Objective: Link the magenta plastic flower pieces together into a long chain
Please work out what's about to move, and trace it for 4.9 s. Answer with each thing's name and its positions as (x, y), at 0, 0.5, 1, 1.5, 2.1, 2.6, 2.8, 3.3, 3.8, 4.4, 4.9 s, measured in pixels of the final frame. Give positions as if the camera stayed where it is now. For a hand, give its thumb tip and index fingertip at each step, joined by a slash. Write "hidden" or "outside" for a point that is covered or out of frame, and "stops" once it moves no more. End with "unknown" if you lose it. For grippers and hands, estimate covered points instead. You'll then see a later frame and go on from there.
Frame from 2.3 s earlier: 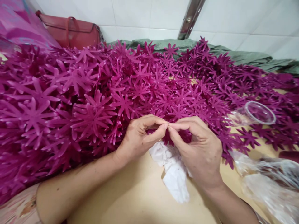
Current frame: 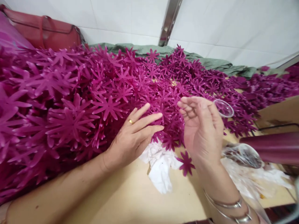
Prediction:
magenta plastic flower piece: (186, 164) (186, 164) (199, 155) (184, 134) (200, 105) hidden hidden hidden hidden hidden hidden
magenta plastic flower piece: hidden hidden hidden hidden hidden (140, 129) (134, 152) (138, 149) (137, 144) (154, 123) (150, 115)
left hand: (152, 132)/(163, 129) (143, 126)/(151, 117) (141, 122)/(144, 114) (140, 125)/(141, 113) (150, 130)/(154, 111) (148, 127)/(146, 114) (141, 119)/(140, 103) (146, 140)/(160, 142) (136, 120)/(143, 117) (144, 129)/(153, 125) (141, 118)/(144, 115)
right hand: (202, 102)/(190, 100) (188, 133)/(188, 129) (197, 156)/(195, 158) (180, 135)/(170, 124) (203, 112)/(198, 105) (171, 134)/(165, 131) (178, 140)/(170, 140) (159, 120)/(146, 112) (167, 117)/(168, 110) (149, 125)/(139, 116) (152, 125)/(146, 107)

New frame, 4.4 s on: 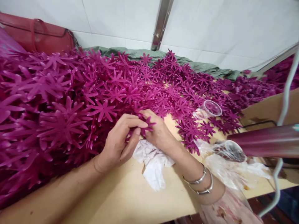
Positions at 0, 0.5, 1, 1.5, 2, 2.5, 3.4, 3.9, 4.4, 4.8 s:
magenta plastic flower piece: (147, 123) (143, 117) (136, 116) (144, 117) (142, 120) (144, 124) (146, 125) (163, 119) (143, 130) (141, 125)
left hand: (137, 129)/(145, 125) (136, 120)/(138, 116) (132, 119)/(135, 115) (141, 122)/(135, 111) (140, 120)/(132, 112) (140, 125)/(144, 119) (139, 118)/(143, 137) unknown
right hand: (143, 126)/(133, 117) (146, 126)/(139, 108) (149, 117)/(146, 107) (155, 113)/(151, 104) (138, 128)/(138, 115) (140, 128)/(145, 131) (140, 123)/(135, 117) (161, 111)/(155, 115) (133, 145)/(133, 119) (140, 126)/(134, 117)

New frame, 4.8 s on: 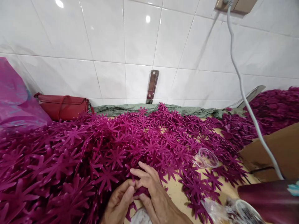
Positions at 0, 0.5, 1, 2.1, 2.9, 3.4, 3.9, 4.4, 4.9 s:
magenta plastic flower piece: (141, 190) (141, 187) (141, 181) (142, 182) (139, 183) (137, 181) (137, 180) (139, 185) (140, 185)
magenta plastic flower piece: hidden hidden hidden hidden hidden (154, 172) (161, 164) (162, 168) (160, 172)
left hand: (132, 188)/(137, 192) (137, 191)/(139, 186) (137, 187)/(135, 175) (141, 189)/(138, 182) (138, 188)/(134, 182) (133, 182)/(127, 182) (134, 184)/(130, 177) (135, 189)/(128, 172) (132, 186)/(138, 183)
right hand: (140, 197)/(134, 185) (137, 206)/(135, 179) (144, 187)/(144, 183) (149, 185)/(145, 190) (146, 186)/(144, 190) (156, 172)/(158, 164) (166, 164)/(161, 158) (160, 166)/(162, 167) (157, 171)/(160, 176)

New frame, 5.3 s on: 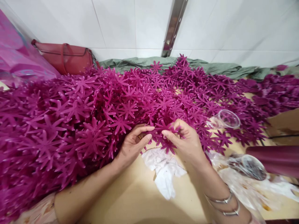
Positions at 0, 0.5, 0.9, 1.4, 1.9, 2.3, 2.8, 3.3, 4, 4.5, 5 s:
magenta plastic flower piece: (154, 133) (156, 136) (157, 134) (155, 133) (163, 149) (154, 134) (153, 135) (154, 134) (157, 133) (156, 133) (154, 134)
magenta plastic flower piece: hidden hidden hidden hidden hidden hidden hidden hidden (178, 116) (165, 131) (167, 135)
left hand: (151, 135)/(153, 129) (149, 134)/(150, 134) (150, 135)/(152, 131) (152, 136)/(149, 126) (157, 153)/(162, 152) (151, 138)/(149, 128) (151, 137)/(149, 128) (154, 139)/(151, 128) (148, 135)/(153, 130) (151, 137)/(154, 128) (148, 132)/(147, 136)
right hand: (163, 130)/(173, 135) (175, 123)/(179, 133) (164, 130)/(164, 132) (173, 124)/(175, 130) (173, 124)/(176, 131) (171, 125)/(173, 119) (156, 134)/(155, 135) (157, 137)/(155, 139) (192, 113)/(179, 114) (164, 129)/(167, 134) (161, 130)/(167, 137)

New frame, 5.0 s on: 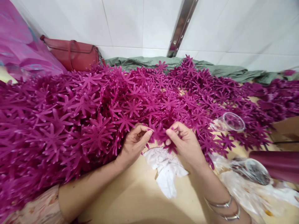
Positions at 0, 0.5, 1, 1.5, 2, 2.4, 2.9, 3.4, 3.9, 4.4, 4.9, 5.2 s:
magenta plastic flower piece: (157, 133) (158, 133) (156, 132) (158, 136) (160, 131) (159, 131) (154, 130) (151, 128) (158, 134) (157, 130) (153, 127) (154, 127)
magenta plastic flower piece: (171, 134) (173, 130) (170, 132) (171, 132) (180, 125) hidden hidden hidden hidden hidden hidden hidden
magenta plastic flower piece: hidden hidden hidden hidden hidden hidden hidden (172, 124) (179, 126) hidden hidden hidden
left hand: (152, 131)/(151, 134) (153, 131)/(151, 134) (153, 131)/(148, 132) (153, 133)/(152, 136) (150, 132)/(153, 127) (152, 133)/(152, 126) (154, 135)/(151, 125) (149, 132)/(149, 122) (152, 136)/(155, 133) (152, 136)/(154, 127) (151, 132)/(149, 122) (151, 132)/(151, 123)
right hand: (165, 130)/(170, 136) (169, 125)/(171, 129) (166, 128)/(172, 135) (162, 132)/(171, 136) (175, 122)/(175, 129) (179, 121)/(178, 134) (157, 137)/(156, 135) (175, 124)/(177, 121) (184, 120)/(180, 124) (178, 123)/(181, 131) (173, 126)/(178, 120) (155, 140)/(156, 137)

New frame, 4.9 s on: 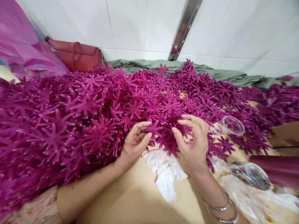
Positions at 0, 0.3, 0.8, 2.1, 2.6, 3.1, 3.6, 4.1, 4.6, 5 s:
magenta plastic flower piece: (154, 129) (155, 129) (159, 135) (159, 135) (158, 134) (157, 134) (156, 135) stops
left hand: (152, 134)/(150, 124) (152, 134)/(151, 125) (156, 140)/(155, 136) (155, 137)/(152, 135) (152, 134)/(153, 133) (152, 135)/(153, 132) (153, 135)/(150, 127) (156, 137)/(151, 127) (156, 136)/(151, 128) (155, 135)/(148, 126)
right hand: (174, 128)/(178, 123) (155, 142)/(156, 139) (159, 138)/(161, 135) (169, 131)/(168, 132) (189, 119)/(183, 117) (183, 123)/(184, 124) (162, 135)/(165, 131) (158, 137)/(157, 138) (159, 136)/(158, 139) (158, 137)/(156, 137)

